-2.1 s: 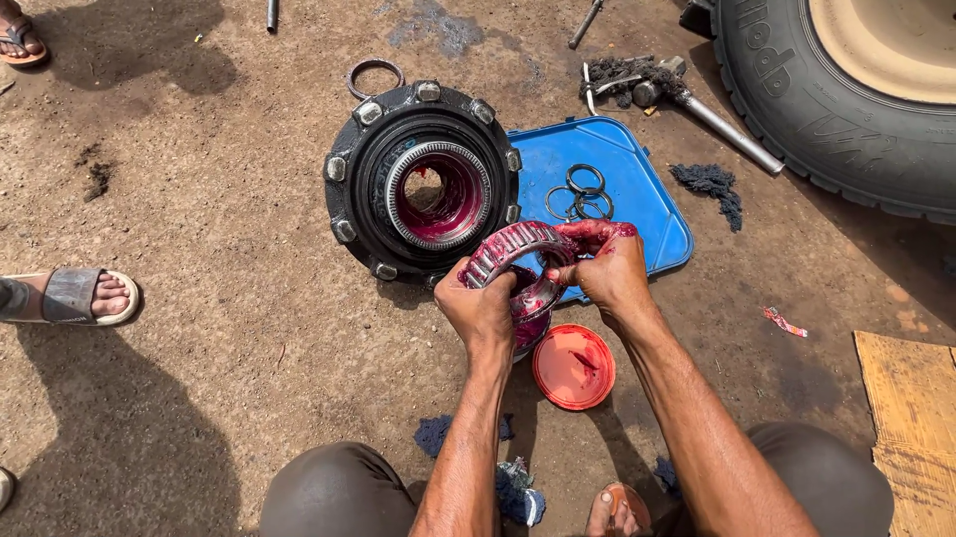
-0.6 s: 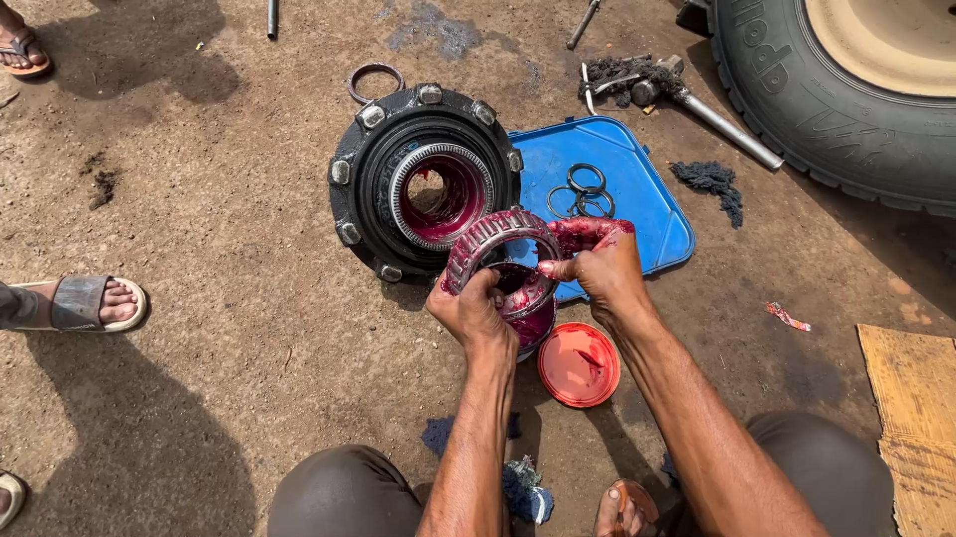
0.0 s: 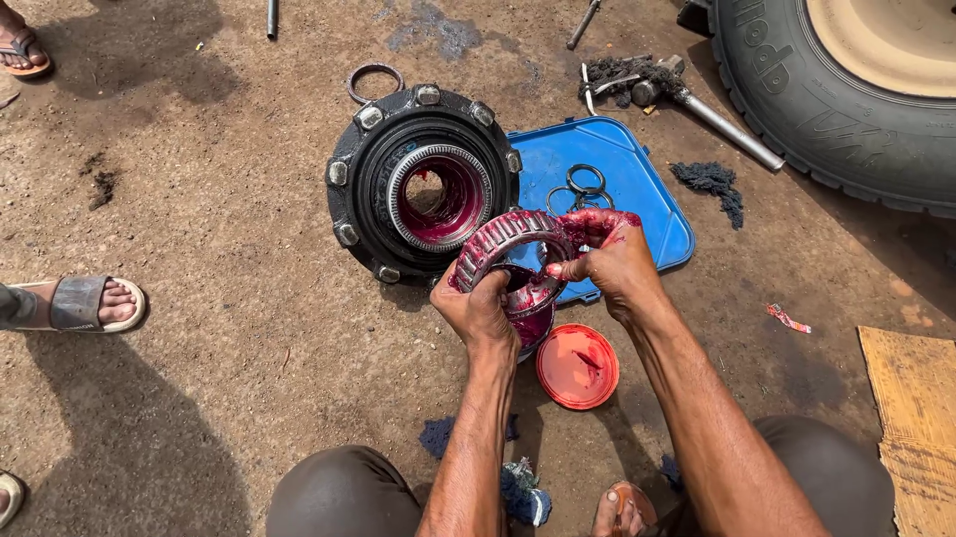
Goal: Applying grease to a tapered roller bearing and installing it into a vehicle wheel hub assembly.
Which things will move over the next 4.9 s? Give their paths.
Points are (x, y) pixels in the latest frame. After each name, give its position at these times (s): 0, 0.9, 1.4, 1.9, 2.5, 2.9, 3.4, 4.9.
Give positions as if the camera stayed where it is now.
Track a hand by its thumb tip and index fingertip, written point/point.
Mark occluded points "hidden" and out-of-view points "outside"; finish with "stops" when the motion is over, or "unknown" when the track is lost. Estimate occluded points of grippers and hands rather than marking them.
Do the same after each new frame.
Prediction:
large tapered roller bearing: (514, 263) (510, 260) (544, 273) (527, 249) (526, 266) (525, 264) (528, 264) (532, 251)
left hand: (499, 272)/(495, 258) (496, 269)/(491, 254) (527, 275)/(519, 269) (517, 258)/(497, 238) (521, 282)/(511, 254) (520, 280)/(512, 251) (522, 283)/(516, 257) (548, 280)/(525, 274)
right hand: (551, 267)/(555, 226) (547, 264)/(553, 223) (570, 225)/(572, 225) (555, 245)/(565, 205) (561, 263)/(568, 223) (557, 262)/(563, 222) (562, 262)/(566, 221) (536, 255)/(530, 245)

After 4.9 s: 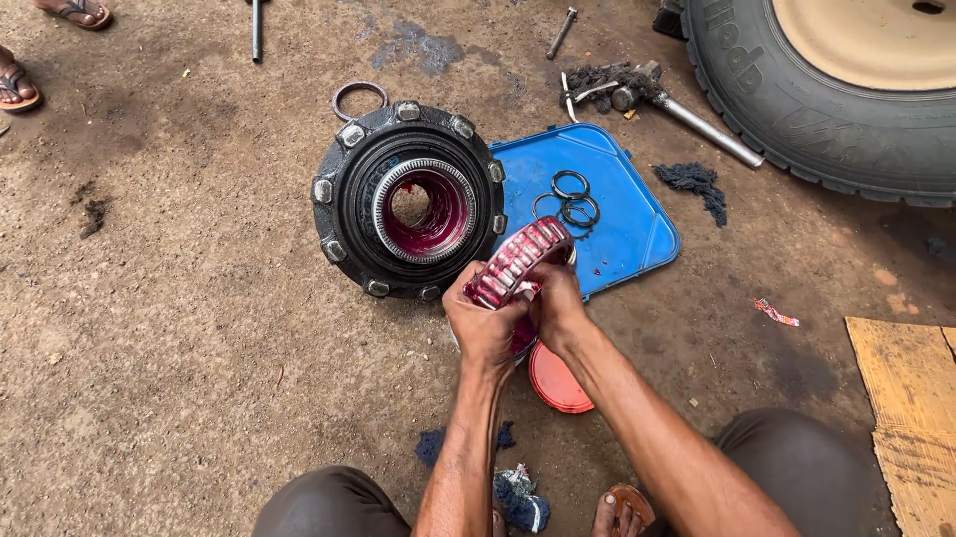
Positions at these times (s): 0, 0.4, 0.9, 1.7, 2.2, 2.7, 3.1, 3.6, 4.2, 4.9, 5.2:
large tapered roller bearing: (518, 264) (510, 273) (568, 235) (617, 213) (639, 212) (609, 223) (534, 264) (451, 222) (456, 222) (498, 233) (502, 234)
left hand: (534, 293)/(511, 288) (532, 298)/(512, 274) (447, 292)/(473, 253) (461, 352)/(449, 345) (489, 284)/(482, 313) (475, 325)/(454, 299) (472, 209)/(503, 271) (369, 187)/(425, 187) (379, 182)/(420, 181) (414, 185)/(489, 217) (427, 179)/(488, 214)
right hand: (524, 267)/(518, 257) (542, 236)/(550, 224) (591, 211)/(608, 196) (640, 175)/(669, 186) (650, 168)/(685, 179) (614, 177)/(648, 177) (524, 238)/(549, 222) (484, 383)/(491, 357) (475, 343)/(497, 295) (517, 261)/(525, 223) (495, 209)/(517, 197)

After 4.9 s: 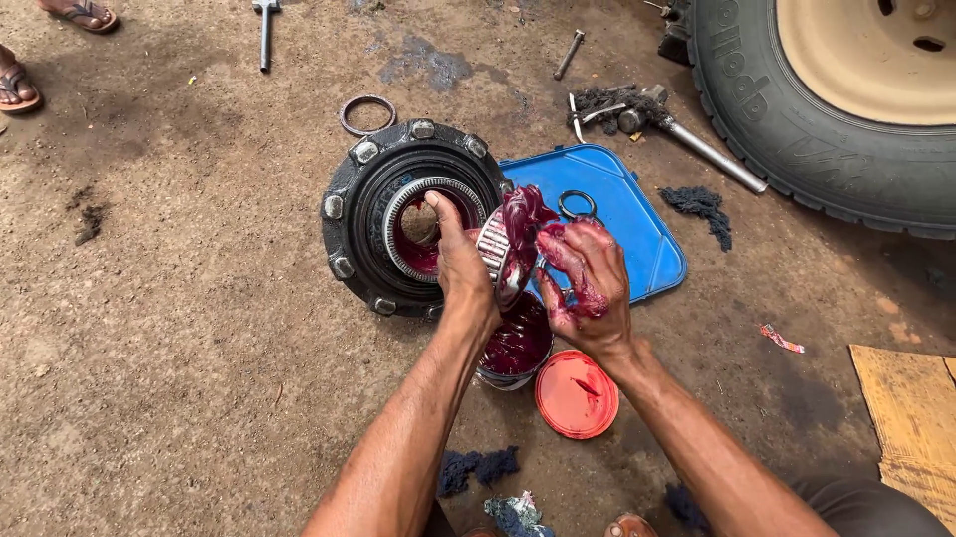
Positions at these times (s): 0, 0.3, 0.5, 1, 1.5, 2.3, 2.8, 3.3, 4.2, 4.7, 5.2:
large tapered roller bearing: (511, 243) (515, 244) (530, 249) (516, 245) (540, 279) (513, 270) (548, 276) (513, 281) (508, 257) (530, 290) (511, 241)
left hand: (426, 194)/(501, 227) (441, 188)/(501, 224) (431, 199)/(515, 244) (425, 196)/(513, 212) (457, 220)/(535, 261) (452, 216)/(517, 257) (455, 219)/(535, 228) (449, 220)/(512, 223) (433, 214)/(513, 223) (449, 227)/(517, 293) (408, 208)/(505, 230)
right hand: (532, 273)/(541, 234) (506, 219)/(528, 206) (556, 197)/(556, 210) (510, 314)/(525, 254) (548, 241)/(555, 245) (521, 251)/(502, 214) (542, 280)/(502, 229) (518, 260)/(507, 231) (528, 299)/(548, 247) (522, 238)/(542, 241) (556, 263)/(527, 253)

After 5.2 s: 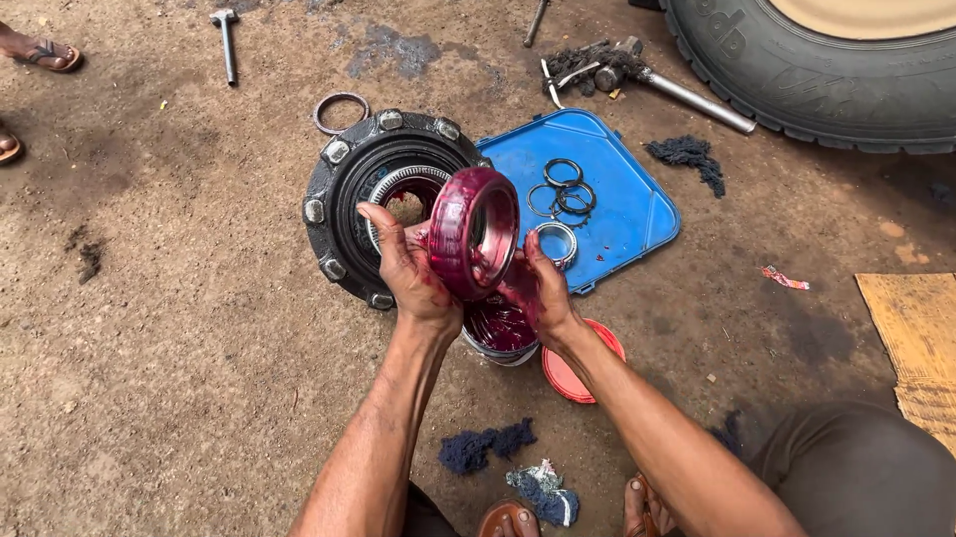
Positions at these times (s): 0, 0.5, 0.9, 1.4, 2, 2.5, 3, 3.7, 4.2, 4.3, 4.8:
large tapered roller bearing: (474, 233) (417, 207) (369, 186) (351, 188) (367, 198) (485, 350) (426, 241) (401, 217) (404, 223) stops
left hand: (364, 213)/(466, 223) (270, 221)/(376, 166) (227, 211)/(273, 159) (219, 218)/(213, 182) (224, 193)/(335, 156) (422, 277)/(466, 319) (444, 311)/(417, 260) (403, 262)/(392, 236) (408, 261)/(401, 243) (408, 262)/(395, 251) (409, 257)/(401, 252)
right hand: (529, 249)/(502, 242) (484, 360)/(504, 303) (563, 330)/(561, 336) (531, 288)/(524, 261) (556, 306)/(554, 279) (522, 294)/(510, 302) (464, 275)/(456, 256) (448, 248)/(422, 230) (442, 246)/(422, 235) (442, 247)/(425, 239) (437, 248)/(432, 243)

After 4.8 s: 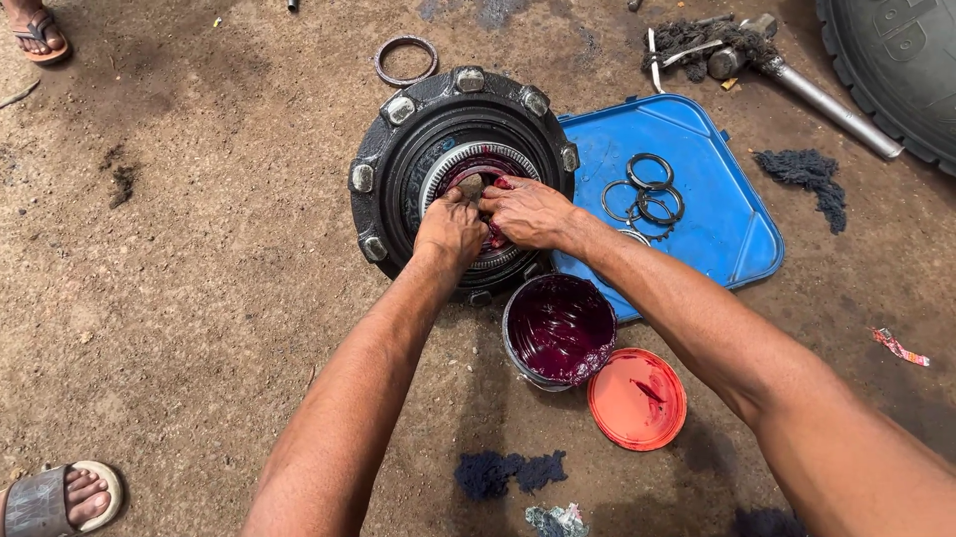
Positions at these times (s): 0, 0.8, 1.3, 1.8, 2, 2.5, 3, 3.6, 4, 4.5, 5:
large tapered roller bearing: (480, 200) (476, 196) (460, 172) (457, 171) (456, 161) (456, 170) (471, 169) stops
left hand: (473, 236)/(465, 226) (436, 200)/(347, 166) (424, 180)/(292, 164) (429, 180)/(296, 170) (426, 182)/(299, 166) (425, 188)/(302, 169) (395, 123)/(294, 149) (301, 81)/(267, 115) (291, 74)/(266, 102) (282, 71)/(268, 98) (292, 76)/(276, 96)
right hand: (505, 232)/(500, 223) (504, 180)/(536, 163) (484, 148)/(536, 126) (483, 160)/(538, 115) (485, 159)/(545, 116) (483, 163)/(548, 128) (532, 128)/(499, 164) (406, 125)/(432, 168) (491, 267)/(468, 229) (515, 216)/(493, 158) (466, 223)/(472, 223)

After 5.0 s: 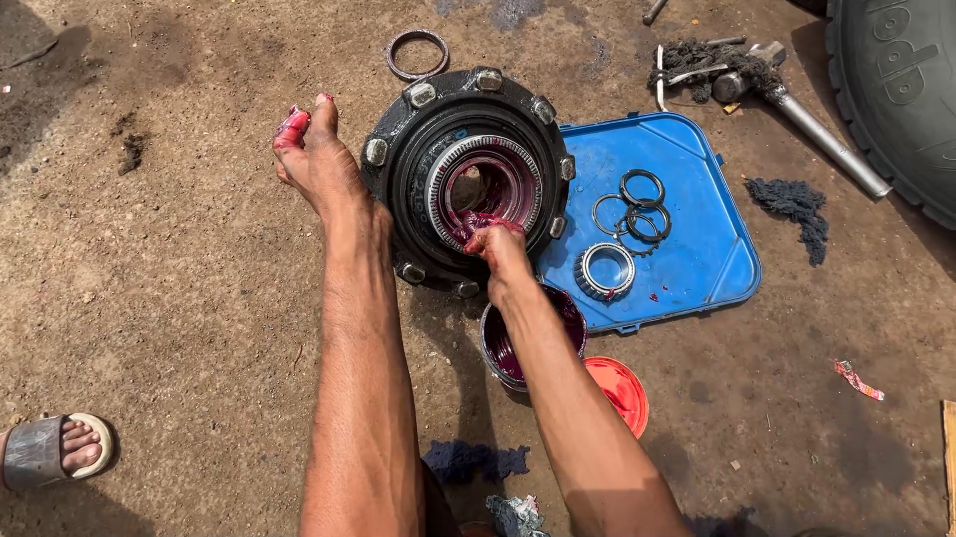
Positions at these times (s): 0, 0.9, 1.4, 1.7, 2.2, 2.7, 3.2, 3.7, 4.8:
left hand: (328, 104)/(310, 118) (424, 122)/(415, 122) (559, 344)/(527, 275) (553, 381)/(533, 323) (447, 343)/(445, 319) (503, 295)/(483, 297) (506, 296)/(482, 294) (489, 285)/(482, 293) (499, 289)/(490, 293)
right hand: (473, 241)/(479, 242) (589, 407)/(578, 355) (589, 323)/(621, 327) (560, 376)/(556, 339) (578, 383)/(579, 355) (522, 394)/(512, 367) (580, 410)/(568, 365) (518, 271)/(493, 297) (546, 381)/(548, 333)

